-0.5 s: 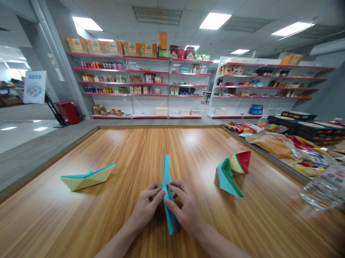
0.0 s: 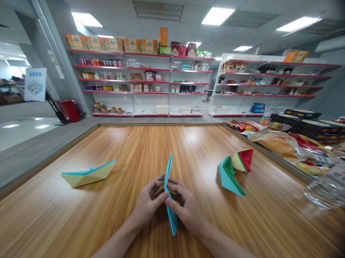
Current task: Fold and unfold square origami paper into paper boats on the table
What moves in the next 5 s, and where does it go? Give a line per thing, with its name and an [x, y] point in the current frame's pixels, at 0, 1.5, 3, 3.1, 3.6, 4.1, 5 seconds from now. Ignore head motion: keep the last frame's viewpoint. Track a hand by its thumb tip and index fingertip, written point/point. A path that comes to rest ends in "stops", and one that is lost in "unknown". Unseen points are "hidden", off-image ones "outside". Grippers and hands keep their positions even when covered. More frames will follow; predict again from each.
blue origami paper: [169, 193] [170, 205] [167, 203] [168, 204] [167, 199] [170, 220] [167, 225]
left hand: [167, 193]/[168, 188] [169, 200]/[166, 196] [163, 198]/[167, 189] [163, 198]/[166, 188] [162, 199]/[164, 189] [160, 208]/[166, 206] [167, 213]/[171, 208]
right hand: [168, 201]/[165, 188] [170, 208]/[171, 185] [178, 200]/[170, 189] [177, 200]/[170, 189] [178, 197]/[173, 185] [180, 212]/[164, 196] [162, 228]/[162, 225]

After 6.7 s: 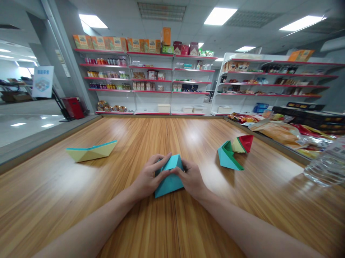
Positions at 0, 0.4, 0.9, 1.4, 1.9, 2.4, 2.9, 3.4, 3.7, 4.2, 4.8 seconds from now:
blue origami paper: [170, 177] [169, 179] [171, 180] [172, 184] [169, 175] [168, 170] [164, 175] [163, 167] [164, 170] [171, 162] [162, 159]
left hand: [169, 171]/[172, 153] [166, 167]/[173, 155] [167, 168]/[174, 156] [168, 171]/[176, 159] [167, 165]/[165, 154] [162, 161]/[165, 161] [161, 159]/[162, 163] [160, 158]/[163, 158] [161, 160]/[163, 160] [164, 163]/[167, 159] [161, 160]/[162, 156]
right hand: [170, 167]/[173, 169] [171, 165]/[173, 173] [174, 164]/[174, 168] [175, 167]/[177, 173] [174, 162]/[174, 168] [174, 160]/[177, 151] [170, 165]/[167, 164] [172, 162]/[172, 169] [172, 162]/[171, 169] [182, 154]/[179, 156] [175, 161]/[176, 153]

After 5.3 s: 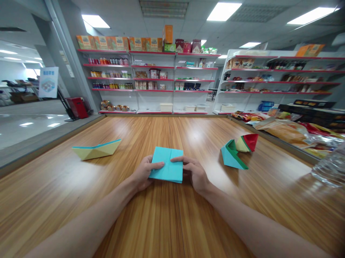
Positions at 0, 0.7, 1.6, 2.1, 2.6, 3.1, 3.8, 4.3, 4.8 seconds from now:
blue origami paper: [167, 165] [168, 165] [169, 159] [168, 161] [171, 163] [171, 170] [170, 172] stops
left hand: [166, 163]/[168, 159] [168, 164]/[169, 158] [165, 166]/[166, 159] [164, 166]/[165, 160] [169, 164]/[168, 161] [168, 161]/[168, 171] [169, 162]/[171, 168] [169, 163]/[169, 173] [169, 163]/[170, 172]
right hand: [182, 168]/[172, 162] [182, 172]/[174, 167] [180, 165]/[174, 160] [179, 164]/[176, 160] [182, 157]/[182, 161] [178, 160]/[180, 162] [179, 161]/[181, 166] [177, 161]/[179, 166] [180, 158]/[180, 168]

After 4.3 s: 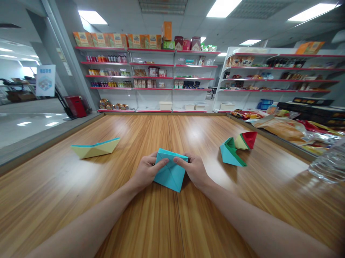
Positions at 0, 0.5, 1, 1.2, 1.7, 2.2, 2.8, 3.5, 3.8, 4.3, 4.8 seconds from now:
blue origami paper: [170, 169] [169, 171] [169, 171] [165, 164] [170, 157] [168, 151] [173, 154] [169, 157] [171, 158] [172, 160] [175, 158]
left hand: [168, 161]/[168, 170] [168, 161]/[169, 169] [167, 160]/[168, 166] [162, 155]/[162, 155] [159, 152]/[158, 157] [161, 156]/[163, 158] [165, 157]/[162, 169] [165, 159]/[162, 153] [167, 161]/[166, 165] [168, 159]/[167, 172] [169, 161]/[170, 161]
right hand: [176, 158]/[178, 163] [179, 155]/[179, 166] [183, 153]/[186, 167] [177, 159]/[176, 165] [181, 152]/[179, 158] [172, 160]/[174, 171] [170, 167]/[174, 172] [170, 173]/[176, 179] [171, 165]/[172, 170] [176, 158]/[175, 155] [174, 162]/[171, 157]

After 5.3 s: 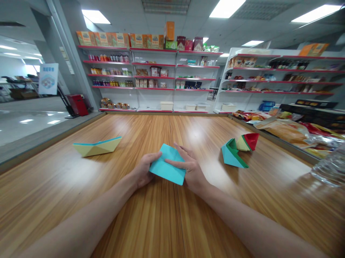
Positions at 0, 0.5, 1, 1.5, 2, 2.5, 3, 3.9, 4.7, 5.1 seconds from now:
blue origami paper: [168, 164] [168, 164] [169, 163] [170, 162] [170, 159] [170, 153] [167, 157] [169, 161] [168, 167] [171, 170]
left hand: [163, 154]/[169, 156] [166, 158]/[169, 156] [168, 160]/[170, 158] [167, 161]/[168, 159] [166, 165]/[171, 165] [164, 155]/[171, 159] [162, 157]/[172, 160] [169, 164]/[177, 164] [166, 156]/[164, 167] [169, 159]/[167, 172]
right hand: [176, 164]/[166, 162] [173, 169]/[166, 170] [174, 167]/[173, 165] [178, 163]/[178, 159] [180, 159]/[180, 158] [183, 153]/[177, 156] [182, 156]/[179, 159] [181, 155]/[183, 163] [182, 155]/[178, 159] [185, 152]/[181, 158]

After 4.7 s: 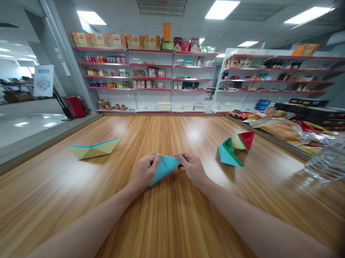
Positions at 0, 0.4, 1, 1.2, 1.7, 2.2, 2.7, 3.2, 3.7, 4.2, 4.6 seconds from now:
blue origami paper: [164, 167] [168, 170] [169, 159] [167, 157] [168, 157] [167, 155] [166, 154] [166, 152] [166, 153] [164, 154] [163, 154]
left hand: [162, 156]/[160, 167] [165, 159]/[163, 172] [162, 156]/[166, 160] [161, 155]/[166, 158] [162, 156]/[165, 161] [160, 155]/[163, 160] [159, 154]/[162, 158] [157, 153]/[161, 156] [159, 153]/[160, 157] [160, 154]/[160, 156] [159, 155]/[160, 161]
right hand: [178, 155]/[174, 159] [181, 151]/[177, 158] [172, 159]/[174, 164] [171, 159]/[170, 162] [170, 161]/[170, 162] [167, 166]/[167, 161] [166, 167]/[168, 161] [166, 167]/[168, 180] [166, 167]/[170, 181] [166, 168]/[173, 183] [166, 169]/[173, 184]

